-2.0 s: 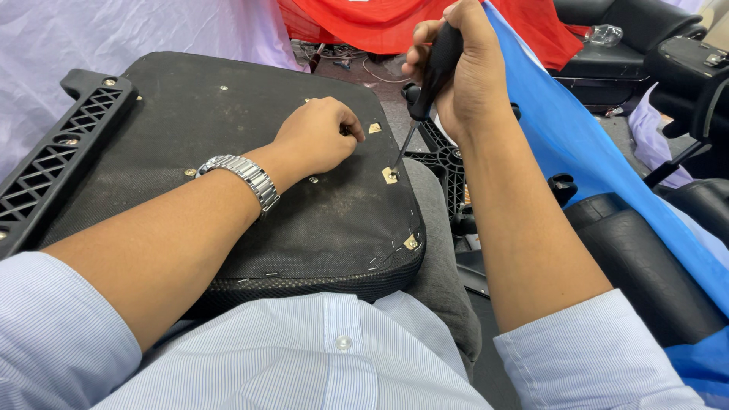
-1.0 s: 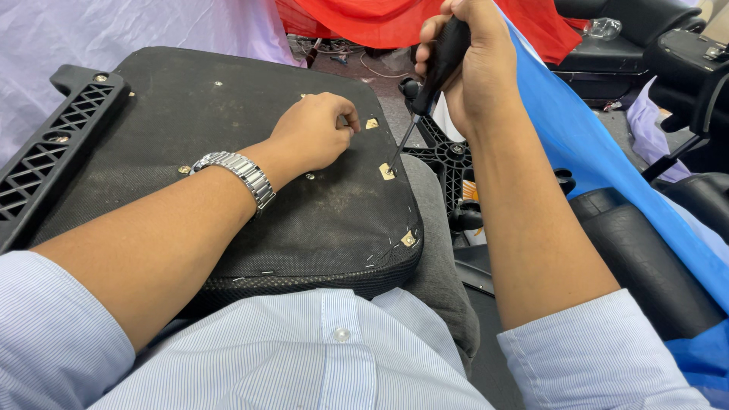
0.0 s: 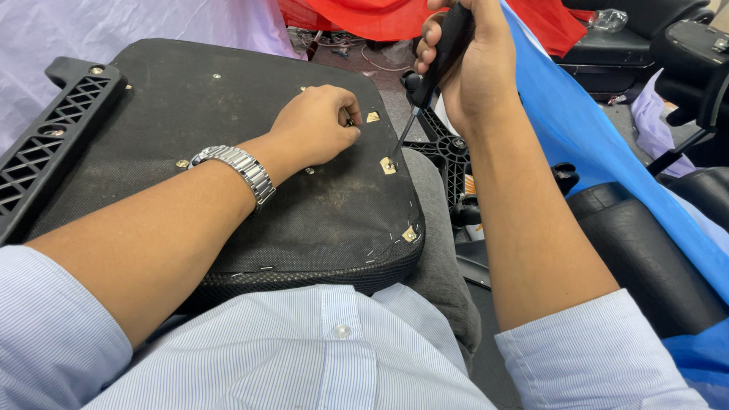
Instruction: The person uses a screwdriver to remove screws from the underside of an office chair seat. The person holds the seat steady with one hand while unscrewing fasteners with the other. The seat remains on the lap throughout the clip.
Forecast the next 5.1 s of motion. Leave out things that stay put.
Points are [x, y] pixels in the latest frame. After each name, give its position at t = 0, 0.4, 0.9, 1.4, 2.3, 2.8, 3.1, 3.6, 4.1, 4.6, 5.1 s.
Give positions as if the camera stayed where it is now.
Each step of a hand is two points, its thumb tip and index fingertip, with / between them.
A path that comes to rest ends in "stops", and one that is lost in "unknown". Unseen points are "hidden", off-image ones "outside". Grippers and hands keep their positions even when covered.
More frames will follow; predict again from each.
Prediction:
right hand: outside outside/[438, 14] outside/[436, 19] outside/[427, 10] outside/[439, 14] outside/[440, 20] outside/[443, 16] outside/[436, 15] outside/[447, 12] outside/[436, 17] outside/[427, 6]

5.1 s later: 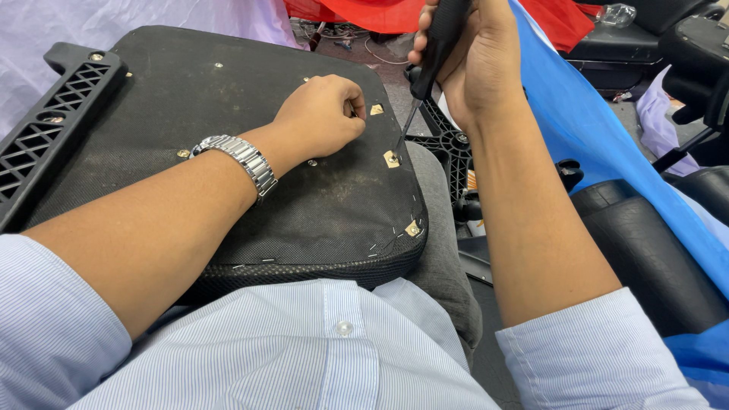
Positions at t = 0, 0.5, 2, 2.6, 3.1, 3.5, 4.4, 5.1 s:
left hand: [355, 124]/[355, 122] [353, 126]/[353, 125] [352, 127]/[355, 126] [397, 168]/[389, 150] [393, 163]/[389, 149] [395, 167]/[384, 147] stops
right hand: outside outside/[453, 4] outside outside outside outside outside/[442, 5] outside/[423, 3]

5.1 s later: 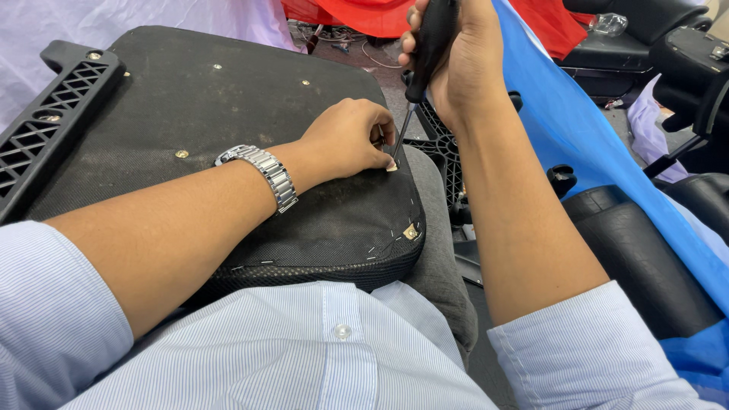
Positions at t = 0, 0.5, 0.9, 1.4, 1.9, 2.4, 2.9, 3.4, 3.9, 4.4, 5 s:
black-handled screwdriver: [423, 74] [436, 76] stops
left hand: [390, 167]/[382, 148] [390, 168]/[383, 148] [389, 167]/[382, 146] [388, 167]/[381, 147] [389, 168]/[383, 148] [389, 168]/[382, 148] [389, 168]/[383, 148] [389, 168]/[382, 147] [388, 167]/[381, 147] [387, 168]/[382, 149] [388, 161]/[399, 145]
right hand: outside/[426, 8] outside outside/[454, 13] outside/[450, 12] outside/[465, 11] outside/[445, 11] outside/[445, 2] outside/[453, 6] outside outside/[439, 11] outside/[456, 9]

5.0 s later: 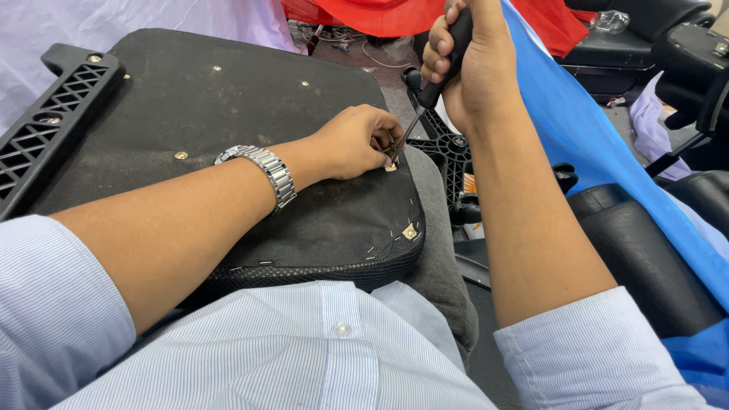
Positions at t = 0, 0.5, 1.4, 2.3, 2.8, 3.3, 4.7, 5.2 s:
left hand: [388, 162]/[399, 146] [388, 161]/[397, 143] [393, 167]/[395, 146] [392, 168]/[393, 150] [390, 169]/[392, 149] [394, 167]/[394, 149] [397, 167]/[387, 155] [396, 166]/[388, 156]
right hand: outside/[455, 10] outside/[443, 6] outside/[443, 12] outside/[457, 10] outside/[456, 13] outside/[458, 14] outside outside/[463, 9]

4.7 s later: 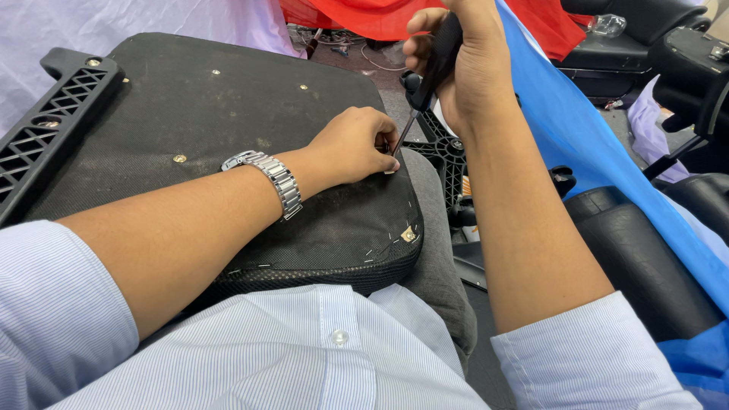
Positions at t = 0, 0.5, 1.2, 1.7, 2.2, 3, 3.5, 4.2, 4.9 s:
left hand: [395, 168]/[384, 156] [394, 167]/[386, 157] [362, 132]/[365, 130] [363, 136]/[368, 135] [390, 168]/[383, 153] [392, 169]/[387, 152] [391, 177]/[374, 127] [385, 182]/[372, 132] [385, 181]/[370, 136]
right hand: outside/[436, 0] outside/[460, 11] outside/[446, 17] outside/[438, 7] outside/[446, 6] outside/[444, 10] outside/[456, 13] outside/[433, 10] outside/[445, 16]

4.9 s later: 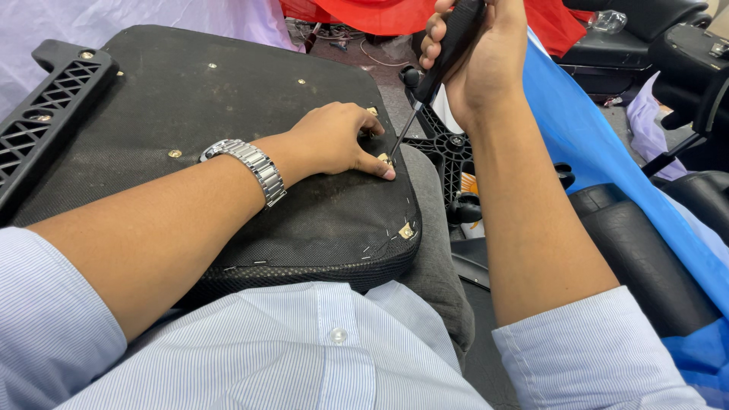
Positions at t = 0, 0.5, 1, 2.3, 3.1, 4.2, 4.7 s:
left hand: [389, 179]/[374, 133] [391, 183]/[377, 135] [392, 182]/[377, 135] [392, 182]/[376, 138] [394, 187]/[378, 144] [383, 171]/[381, 139] [370, 142]/[380, 137]
right hand: outside/[451, 12] outside outside/[458, 8] outside/[444, 9] outside/[459, 6] outside/[455, 18] outside/[461, 11]

